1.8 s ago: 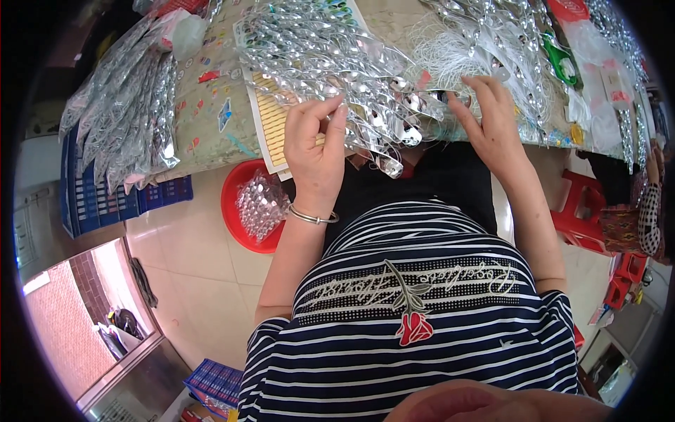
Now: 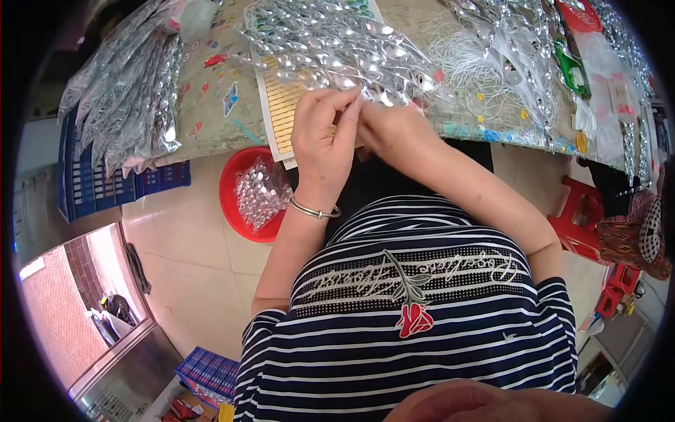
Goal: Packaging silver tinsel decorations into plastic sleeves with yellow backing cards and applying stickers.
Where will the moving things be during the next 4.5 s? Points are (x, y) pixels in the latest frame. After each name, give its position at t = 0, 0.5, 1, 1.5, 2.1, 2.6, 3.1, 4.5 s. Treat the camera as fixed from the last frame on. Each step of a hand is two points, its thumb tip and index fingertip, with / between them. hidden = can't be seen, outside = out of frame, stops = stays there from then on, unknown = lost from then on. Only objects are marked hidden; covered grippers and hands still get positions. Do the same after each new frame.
bunch of silver spiral decorations: (337, 51) (339, 60) (330, 63) (325, 54) (320, 53) (325, 49) (313, 41) (311, 51)
clear plastic sleeve: (337, 61) (340, 70) (328, 74) (326, 67) (324, 67) (331, 59) (318, 54) (320, 58)
left hand: (355, 104)/(354, 90) (346, 116)/(345, 101) (340, 115)/(338, 100) (339, 121)/(339, 106) (346, 109)/(335, 74) (352, 109)/(360, 87) (360, 101)/(366, 79) (317, 99)/(304, 71)
right hand: (354, 130)/(364, 128) (389, 131)/(387, 124) (380, 153)/(386, 129) (365, 119)/(362, 103) (412, 56)/(404, 42) (413, 107)/(401, 83) (401, 75)/(393, 57) (395, 89)/(378, 58)

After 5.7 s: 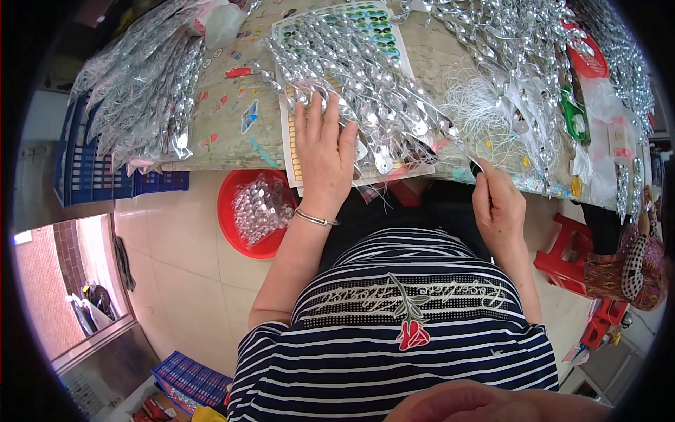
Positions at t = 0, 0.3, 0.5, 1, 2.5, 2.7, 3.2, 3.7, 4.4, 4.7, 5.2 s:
bunch of silver spiral decorations: (348, 82) (349, 82) (347, 82) (354, 93) (342, 88) (338, 80) (328, 80) (326, 73) (327, 76) (328, 74) (333, 76)
clear plastic sleeve: (353, 93) (353, 93) (353, 93) (353, 93) (347, 106) (343, 99) (337, 98) (332, 92) (334, 92) (336, 92) (340, 91)
right hand: (481, 177)/(477, 159) (444, 148)/(440, 126) (432, 132)/(430, 110) (409, 153)/(423, 155) (366, 191)/(361, 185) (355, 177)/(355, 174) (372, 165)/(358, 141) (372, 146)/(351, 112) (387, 116)/(376, 81) (391, 108)/(389, 85) (359, 160)/(347, 142)

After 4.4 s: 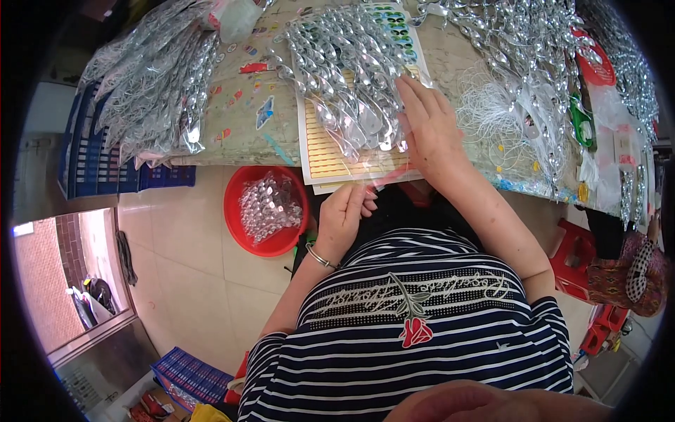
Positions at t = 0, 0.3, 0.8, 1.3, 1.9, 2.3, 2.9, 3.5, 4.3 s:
clear plastic sleeve: (354, 91) (356, 90) (360, 90) (361, 91) (354, 91) (357, 90) (357, 90) (363, 94) (370, 92)
right hand: (405, 117)/(396, 82) (411, 109)/(409, 86) (378, 159)/(365, 141) (348, 156)/(356, 142) (401, 137)/(393, 108) (408, 132)/(413, 97) (427, 149)/(430, 115) (415, 174)/(402, 152) (429, 175)/(414, 155)

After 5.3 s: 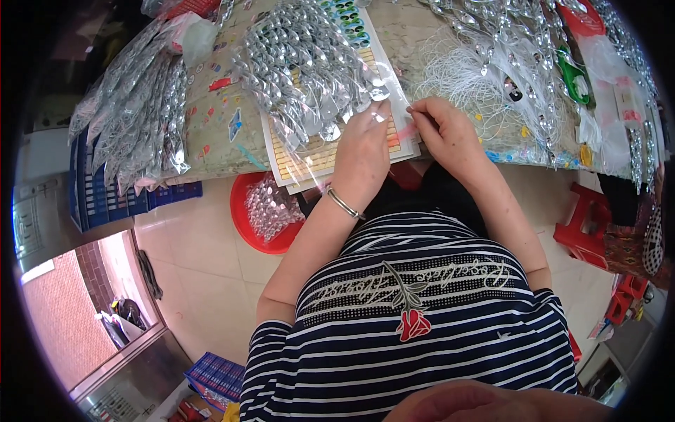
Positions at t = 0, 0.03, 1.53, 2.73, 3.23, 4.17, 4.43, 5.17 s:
bunch of silver spiral decorations: (306, 70) (306, 71) (314, 75) (313, 95) stops
clear plastic sleeve: (320, 87) (318, 88) (325, 94) (324, 96) (325, 111) (322, 122) stops
left hand: (383, 133)/(388, 104) (383, 134)/(387, 106) (364, 165)/(348, 142) (298, 177)/(293, 178) (308, 184)/(280, 166) (335, 211)/(334, 204) (328, 211)/(326, 202) (311, 192)/(320, 193)
right hand: (417, 116)/(415, 109) (417, 116)/(415, 108) (428, 123)/(425, 114) (322, 173)/(294, 158) (412, 162)/(395, 146) (339, 173)/(333, 164) (346, 176)/(324, 163) (338, 173)/(309, 156)

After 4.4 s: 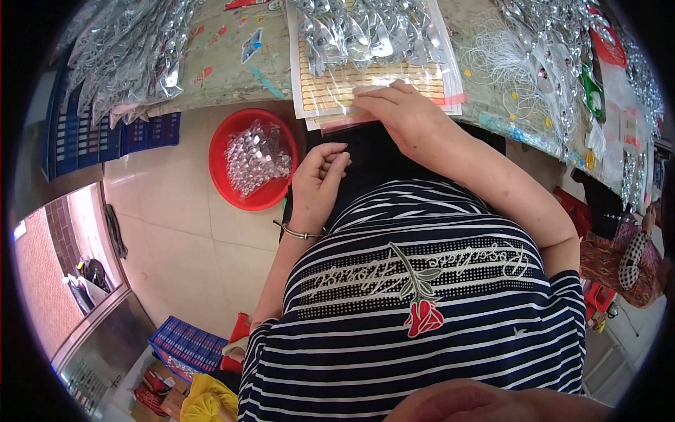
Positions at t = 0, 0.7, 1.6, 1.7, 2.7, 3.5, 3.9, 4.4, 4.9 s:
left hand: (344, 158)/(343, 148) (334, 132)/(341, 135) (332, 133)/(342, 140) (332, 133)/(342, 140) (329, 134)/(338, 141) (329, 134)/(338, 142) (326, 135)/(335, 142) stops
right hand: (382, 119)/(359, 100) (371, 115)/(343, 89) (396, 116)/(374, 86) (395, 113)/(374, 83) (397, 104)/(388, 82) (372, 115)/(345, 91) (391, 112)/(368, 88) (407, 125)/(384, 103) (400, 101)/(378, 85)

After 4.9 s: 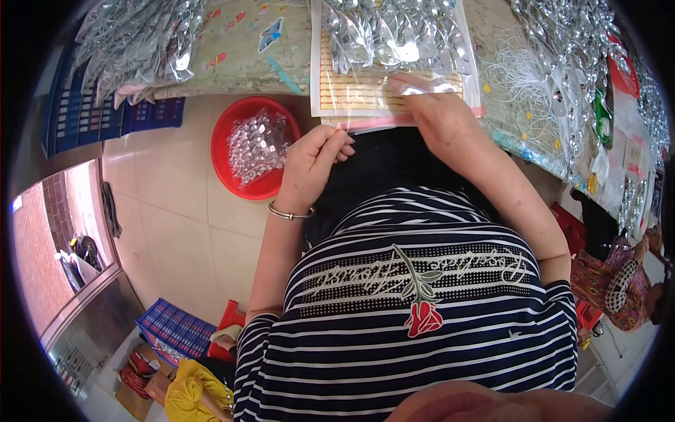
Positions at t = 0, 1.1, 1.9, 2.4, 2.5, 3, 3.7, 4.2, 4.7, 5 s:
pink adhesive liner strip: (392, 120) (392, 120) (453, 116) (452, 113) (452, 112) (407, 109) (574, 250) (528, 209) stops
left hand: (337, 135)/(346, 143) (335, 104)/(347, 120) (339, 106)/(347, 121) (343, 99)/(351, 116) (343, 100)/(352, 118) (333, 100)/(340, 121) (320, 110)/(327, 122) (309, 115)/(333, 102) (317, 115)/(333, 102) (325, 113)/(336, 100)
right hand: (419, 109)/(399, 92) (407, 113)/(388, 90) (376, 130)/(369, 121) (358, 128)/(355, 117) (358, 128)/(358, 119) (427, 140)/(432, 142) (610, 198)/(609, 184) (489, 125)/(481, 104) (471, 114)/(459, 102) (475, 116)/(465, 104)

